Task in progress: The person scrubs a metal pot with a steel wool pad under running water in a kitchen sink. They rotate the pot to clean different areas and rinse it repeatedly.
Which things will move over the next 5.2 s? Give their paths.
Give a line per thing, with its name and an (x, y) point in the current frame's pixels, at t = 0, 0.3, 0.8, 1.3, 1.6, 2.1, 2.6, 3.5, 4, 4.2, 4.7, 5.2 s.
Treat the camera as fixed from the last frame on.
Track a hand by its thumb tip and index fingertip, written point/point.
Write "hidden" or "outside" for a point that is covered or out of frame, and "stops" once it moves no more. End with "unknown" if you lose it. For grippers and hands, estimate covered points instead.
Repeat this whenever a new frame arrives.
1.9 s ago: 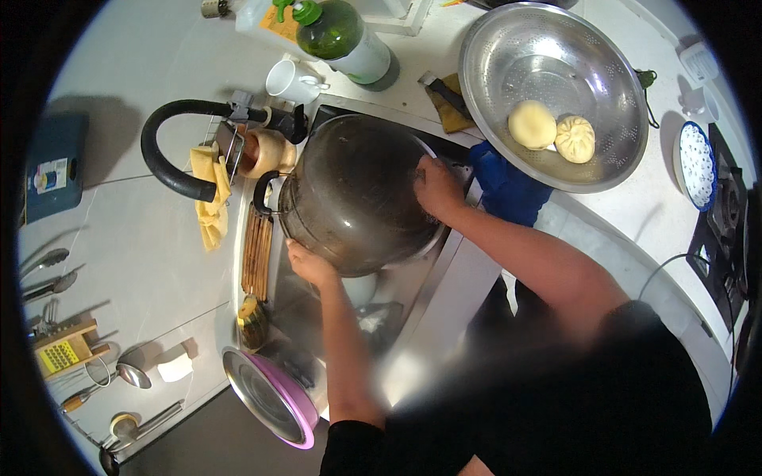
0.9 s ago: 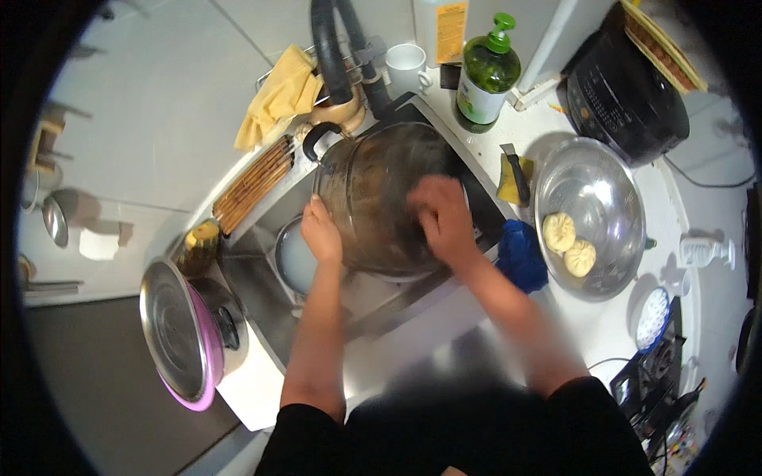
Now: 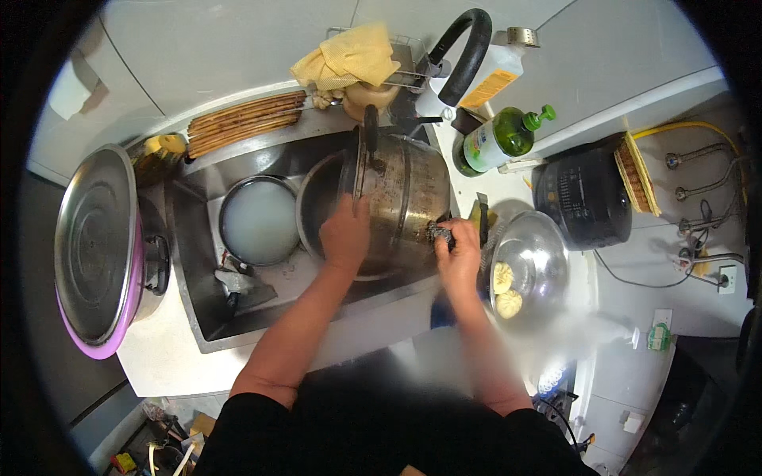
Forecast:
steel wool pad: (439, 233) (438, 214) (436, 200) (437, 191) (432, 233) (437, 226) (434, 222) (440, 226) (400, 219) (395, 172) (385, 179) (424, 161)
left hand: (364, 198)/(354, 205) (370, 201)/(359, 211) (368, 196)/(355, 195) (370, 191)/(357, 196) (367, 191)/(355, 193) (367, 191)/(355, 191) (366, 191)/(355, 190) (371, 193)/(358, 198) (366, 189)/(358, 198) (365, 188)/(360, 197) (361, 180)/(361, 192) (366, 187)/(360, 199)
right hand: (441, 239)/(443, 227) (441, 218)/(441, 205) (437, 208)/(439, 195) (437, 197)/(439, 185) (431, 239)/(432, 227) (435, 229)/(439, 218) (432, 225)/(433, 215) (437, 229)/(442, 221) (399, 222)/(400, 214) (395, 182)/(397, 173) (384, 193)/(387, 182) (423, 169)/(429, 158)

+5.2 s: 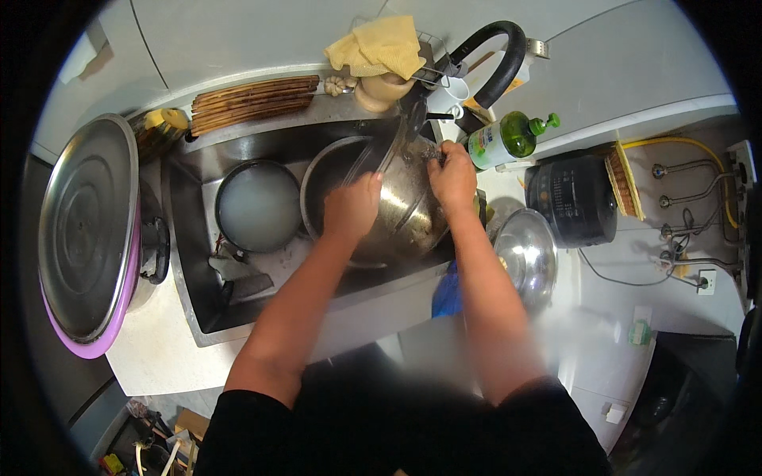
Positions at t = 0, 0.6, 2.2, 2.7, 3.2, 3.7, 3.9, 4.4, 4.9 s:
large steel pot with black handles: (400, 190) (395, 195) (390, 194) (389, 195) (387, 196) (387, 198) (392, 198) stops
steel wool pad: (433, 155) (433, 179) (437, 188) (433, 182) (434, 175) (431, 196) (454, 161) (420, 233) (423, 221)
left hand: (377, 176)/(368, 188) (379, 191)/(370, 199) (375, 222)/(367, 222) (375, 220)/(368, 221) stops
right hand: (432, 162)/(439, 152) (428, 181)/(432, 171) (435, 192)/(435, 181) (419, 179)/(417, 164) (424, 171)/(424, 160) (425, 191)/(429, 183) (442, 163)/(444, 155) (415, 232)/(419, 225) (417, 216)/(423, 209)

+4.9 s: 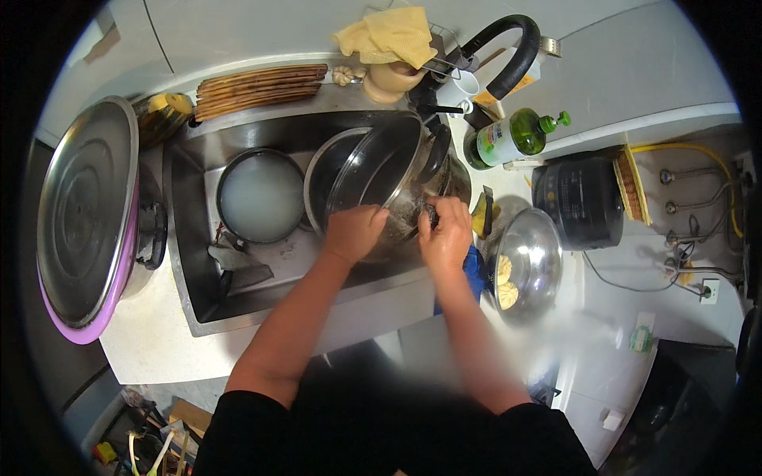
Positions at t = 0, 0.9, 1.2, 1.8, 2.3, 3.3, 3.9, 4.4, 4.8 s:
large steel pot with black handles: (399, 186) (416, 196) (408, 188) (405, 186) (405, 192) stops
black-handled metal scraper: (488, 209) (488, 209) (490, 198) (438, 177) (425, 184) (423, 175) (425, 187) (428, 180) (432, 183)
left hand: (385, 208)/(373, 217) (376, 188)/(365, 192) (367, 149)/(353, 161) (375, 158)/(363, 172) (369, 169)/(363, 176) (372, 168)/(365, 176) (368, 171)/(363, 177) (364, 175)/(357, 181) (362, 170)/(355, 181)
right hand: (424, 209)/(430, 202) (474, 205)/(475, 213) (478, 207)/(485, 206) (446, 203)/(437, 171) (427, 213)/(420, 173) (424, 208)/(418, 170) (424, 218)/(418, 179) (420, 214)/(417, 177) (415, 220)/(417, 180)

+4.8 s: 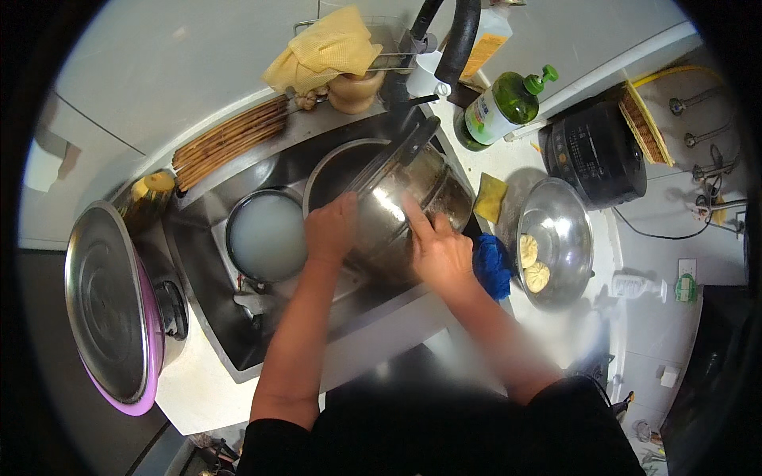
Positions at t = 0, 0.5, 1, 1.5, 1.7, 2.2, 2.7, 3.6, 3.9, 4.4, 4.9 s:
black-handled metal scraper: (408, 205) (404, 195) (401, 192) (410, 209) (416, 209) (431, 202) (421, 188) (415, 184) (414, 183) (422, 194) (404, 237)
left hand: (351, 195)/(349, 205) (347, 197)/(347, 207) (346, 199)/(346, 205) (343, 199)/(342, 208) (344, 200)/(343, 209) (346, 201)/(348, 209) (346, 205)/(347, 212) (346, 206)/(346, 216) (345, 206)/(345, 218) (348, 211)/(349, 219) (355, 213)/(356, 220)
right hand: (417, 231)/(406, 192) (416, 232)/(405, 192) (417, 236)/(403, 196) (421, 239)/(411, 201) (420, 236)/(418, 196) (436, 223)/(430, 191) (434, 213)/(421, 185) (437, 214)/(418, 187) (434, 212)/(416, 186) (432, 216)/(426, 190) (407, 247)/(405, 220)

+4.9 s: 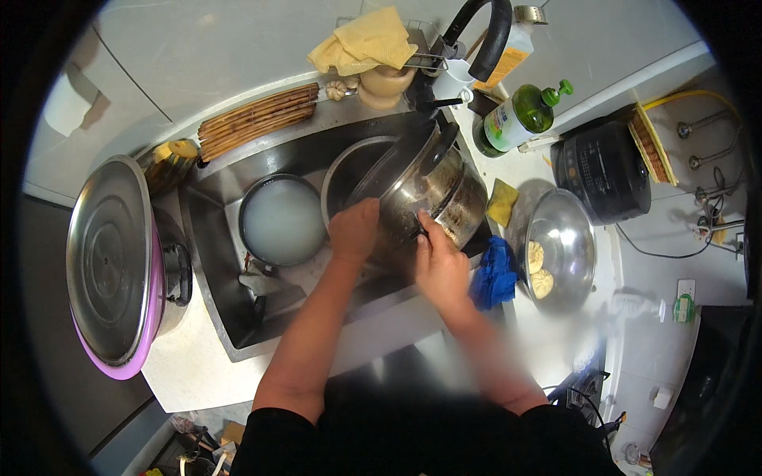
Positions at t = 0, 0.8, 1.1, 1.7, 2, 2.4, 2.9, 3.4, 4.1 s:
black-handled metal scraper: (421, 225) (417, 212) (415, 214) (441, 235) (468, 190) (460, 202) (450, 203) (444, 222) (451, 211)
left hand: (375, 200)/(374, 209) (373, 200)/(373, 207) (368, 201)/(369, 211) (367, 199)/(362, 215) (366, 199)/(363, 212) (367, 200)/(361, 215) (367, 210)/(363, 224) (368, 214)/(362, 224) (365, 218)/(362, 228)
right hand: (423, 236)/(424, 209) (416, 229)/(421, 204) (415, 229)/(419, 206) (437, 248)/(441, 224) (466, 206)/(467, 188) (457, 218)/(459, 200) (444, 217)/(446, 199) (443, 225)/(446, 208) (447, 216)/(450, 199)

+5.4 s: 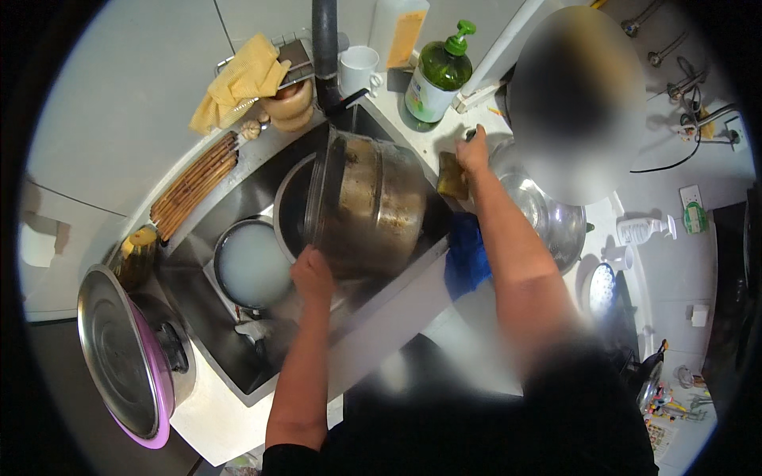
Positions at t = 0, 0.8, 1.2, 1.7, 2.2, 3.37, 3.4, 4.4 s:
large steel pot with black handles: (364, 202) (346, 211) (364, 204) (355, 205) (356, 206) (349, 208) (350, 209) (348, 195)
steel wool pad: hidden hidden hidden hidden (435, 214) (381, 169) (380, 171) (384, 218)
left hand: (313, 247)/(315, 258) (279, 266)/(284, 279) (307, 258)/(309, 260) (305, 257)/(307, 253) (318, 238)/(306, 233) (341, 205)/(330, 206) (342, 206)/(330, 206) (351, 190)/(331, 193)
right hand: (453, 140)/(474, 125) (400, 235)/(398, 230) (410, 232)/(409, 227) (427, 246)/(425, 240) (443, 222)/(452, 209) (379, 184)/(379, 164) (379, 185)/(379, 167) (377, 218)/(378, 209)

